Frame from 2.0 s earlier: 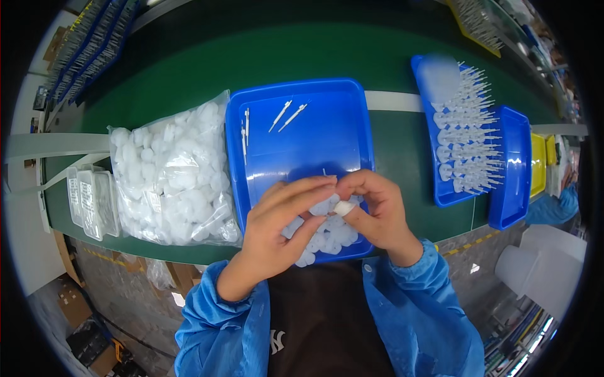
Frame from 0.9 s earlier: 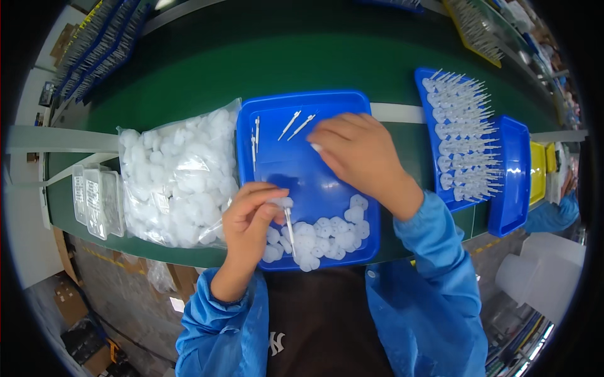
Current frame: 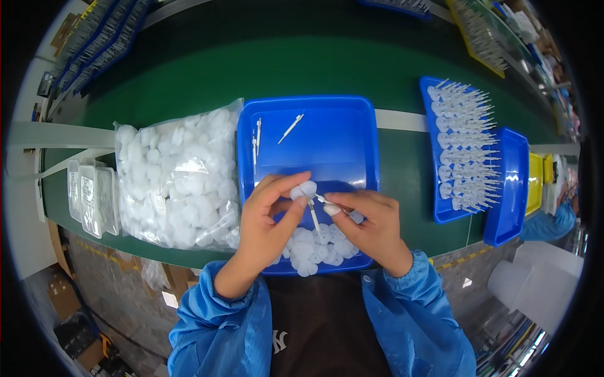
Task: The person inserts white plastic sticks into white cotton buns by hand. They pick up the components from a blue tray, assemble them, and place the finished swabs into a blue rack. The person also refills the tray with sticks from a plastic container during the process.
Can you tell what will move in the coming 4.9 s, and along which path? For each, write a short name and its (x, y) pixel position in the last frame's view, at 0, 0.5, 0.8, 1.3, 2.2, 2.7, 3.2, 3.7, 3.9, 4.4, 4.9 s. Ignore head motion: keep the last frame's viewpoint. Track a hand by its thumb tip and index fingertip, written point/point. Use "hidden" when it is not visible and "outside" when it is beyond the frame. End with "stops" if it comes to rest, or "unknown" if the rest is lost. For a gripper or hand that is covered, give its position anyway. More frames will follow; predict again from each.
white round plastic disc: (304, 190) (302, 192) (302, 195) (299, 200) (308, 208) (318, 220) (317, 220) (312, 223) (309, 225) (277, 201) (314, 192)
thin white plastic stick: (314, 216) (311, 214) (310, 218) (309, 219) hidden hidden hidden hidden hidden (272, 227) (317, 218)
thin white plastic stick: (335, 206) (328, 204) (324, 206) (315, 206) hidden hidden hidden hidden hidden (281, 219) (328, 214)
thin white plastic stick: (291, 129) (291, 129) (291, 129) (291, 129) (291, 129) (291, 129) (291, 129) (291, 129) (291, 129) (329, 164) (343, 207)
left hand: (302, 202)/(307, 175) (294, 202)/(305, 179) (295, 203)/(306, 184) (292, 208)/(303, 188) (307, 220)/(306, 192) (312, 229)/(316, 207) (314, 234)/(316, 210) (312, 236)/(314, 207) (299, 234)/(313, 222) (271, 205)/(279, 180) (305, 208)/(318, 174)
right hand: (328, 208)/(329, 194) (327, 211)/(323, 195) (322, 209)/(319, 198) (316, 208)/(318, 199) (323, 224)/(329, 196) (323, 229)/(324, 207) (324, 222)/(323, 210) (321, 221)/(319, 211) (321, 218)/(318, 211) (319, 180)/(318, 162) (342, 213)/(340, 198)

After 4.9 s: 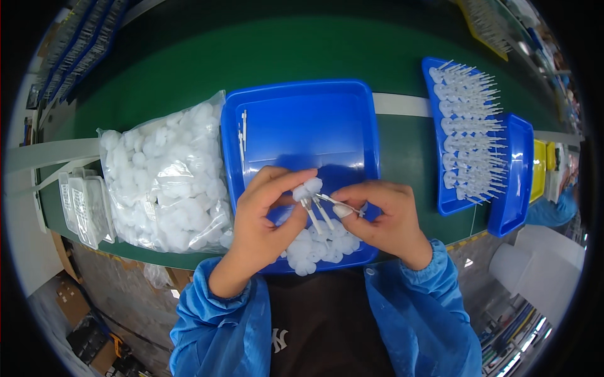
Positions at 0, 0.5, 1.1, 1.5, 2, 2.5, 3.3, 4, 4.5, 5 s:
white round plastic disc: (308, 188) (298, 188) (308, 193) (307, 194) (308, 200) (316, 195) (330, 205) (323, 174) (323, 191) (323, 193)
thin white plastic stick: (324, 214) (312, 213) (321, 218) (324, 217) (329, 221) hidden hidden hidden hidden hidden
left hand: (300, 206)/(312, 170) (289, 206)/(300, 173) (293, 206)/(311, 178) (295, 208)/(309, 178) (299, 213)/(309, 183) (319, 212)/(314, 178) (325, 222)/(332, 192) (297, 187)/(309, 148) (316, 184)/(316, 179) (308, 189)/(309, 185)
right hand: (339, 210)/(337, 195) (335, 208)/(330, 195) (325, 203)/(321, 197) (322, 199)/(326, 192) (321, 201)/(325, 191) (340, 201)/(343, 173) (341, 212)/(338, 193) (342, 192)/(341, 177) (332, 190)/(331, 179) (336, 191)/(332, 182)

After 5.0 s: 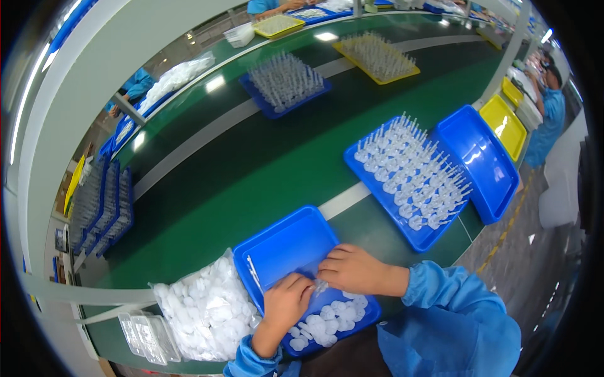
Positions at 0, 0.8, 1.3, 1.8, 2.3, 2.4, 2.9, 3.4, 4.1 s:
white round plastic disc: (319, 286) (419, 237) (423, 233) stops
left hand: (311, 287)/(310, 284) (406, 241)/(410, 236) (364, 239)/(361, 232) (235, 272)/(238, 270) (252, 274)/(252, 271) (253, 274)/(253, 271) (254, 273)/(254, 270) (248, 272)/(248, 270) (247, 343)/(247, 340)
right hand: (331, 280)/(324, 275) (299, 361)/(298, 357) (305, 348)/(304, 342) (309, 167)/(302, 167) (304, 169)/(302, 176) (304, 170)/(302, 178) (301, 171)/(297, 180) (295, 176)/(289, 180) (311, 192)/(264, 208)

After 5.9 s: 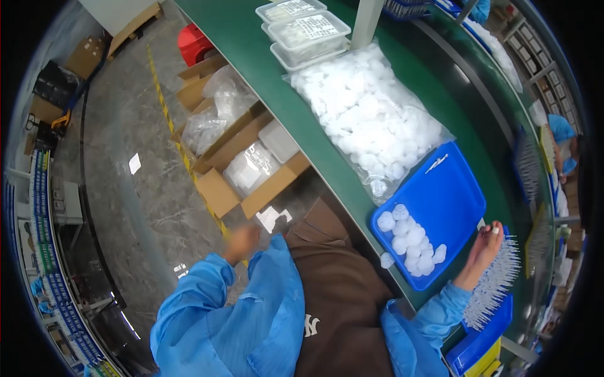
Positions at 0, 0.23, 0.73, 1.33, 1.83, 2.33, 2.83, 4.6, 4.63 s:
clear plastic container: (310, 36) (310, 36) (310, 36) (316, 28) (316, 32) (386, 77) (482, 214) (475, 187) (476, 187)
clear plastic lid with label: (310, 29) (310, 29) (310, 29) (317, 23) (313, 28) (378, 73) (488, 213) (478, 188) (479, 187)
left hand: (259, 230)/(259, 228) (268, 190)/(266, 184) (268, 180)/(262, 166) (292, 30)/(286, 11) (298, 48)/(288, 20) (336, 105)/(353, 55) (467, 219)/(478, 155) (458, 203)/(449, 195) (458, 203)/(449, 195)
right hand: (497, 226)/(496, 217) (485, 253)/(480, 246) (470, 246)/(459, 243) (463, 249)/(452, 249) (462, 250)/(450, 249) (469, 255)/(457, 250) (484, 245)/(478, 221) (473, 218)/(489, 195) (474, 218)/(489, 196)

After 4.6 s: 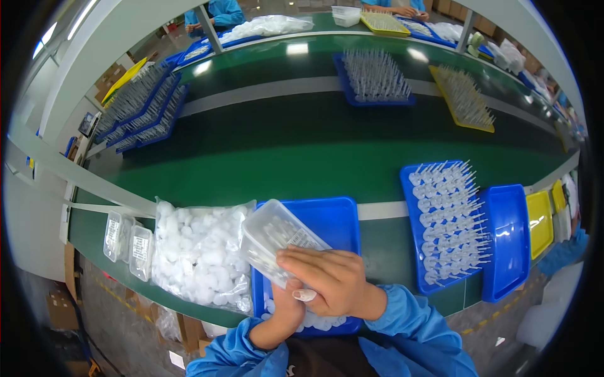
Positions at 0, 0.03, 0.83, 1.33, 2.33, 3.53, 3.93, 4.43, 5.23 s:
clear plastic container: (283, 245) (283, 244) (285, 244) (287, 246) (314, 257) (284, 255) (318, 226) (371, 169) (371, 197)
clear plastic lid with label: (288, 240) (288, 239) (292, 239) (292, 242) (325, 237) (255, 223) (239, 213) (164, 329) hidden
left hand: (283, 275)/(298, 246) (284, 275)/(299, 247) (289, 279)/(302, 249) (292, 284)/(304, 253) (261, 274)/(306, 253) (235, 275)/(255, 255) (264, 268)/(277, 246) (179, 342)/(161, 342) (205, 297)/(197, 282)
right hand: (293, 286)/(282, 257) (294, 286)/(284, 257) (294, 298)/(290, 262) (297, 294)/(288, 257) (340, 265)/(333, 242) (306, 270)/(297, 238) (315, 251)/(301, 220) (388, 210)/(371, 183) (388, 201)/(350, 193)

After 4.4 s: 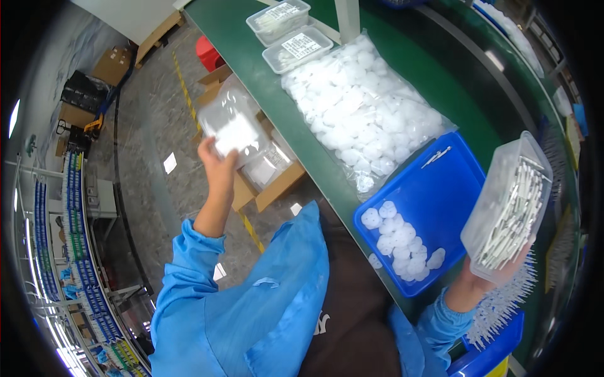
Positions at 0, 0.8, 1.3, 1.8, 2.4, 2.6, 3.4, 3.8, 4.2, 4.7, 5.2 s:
clear plastic container: (508, 207) (495, 218) (495, 229) (493, 227) (487, 221) (476, 207) (491, 219) (495, 216) (299, 63) (280, 144) hidden
left hand: (233, 151)/(212, 136) (353, 142)/(369, 123) (359, 264)/(373, 265) (360, 256)/(377, 263) (386, 260)/(420, 242) (406, 254)/(431, 235) (438, 197)/(446, 193) (456, 267)/(488, 248) (314, 134)/(324, 118) (299, 161)/(301, 154) (308, 172)/(313, 164)
right hand: (524, 245)/(526, 218) (515, 239)/(506, 206) (514, 248)/(499, 215) (515, 245)/(500, 212) (509, 240)/(495, 221) (482, 224)/(494, 197) (486, 247)/(504, 219) (511, 264)/(498, 223) (523, 258)/(504, 214) (504, 263)/(481, 237) (478, 279)/(475, 276)

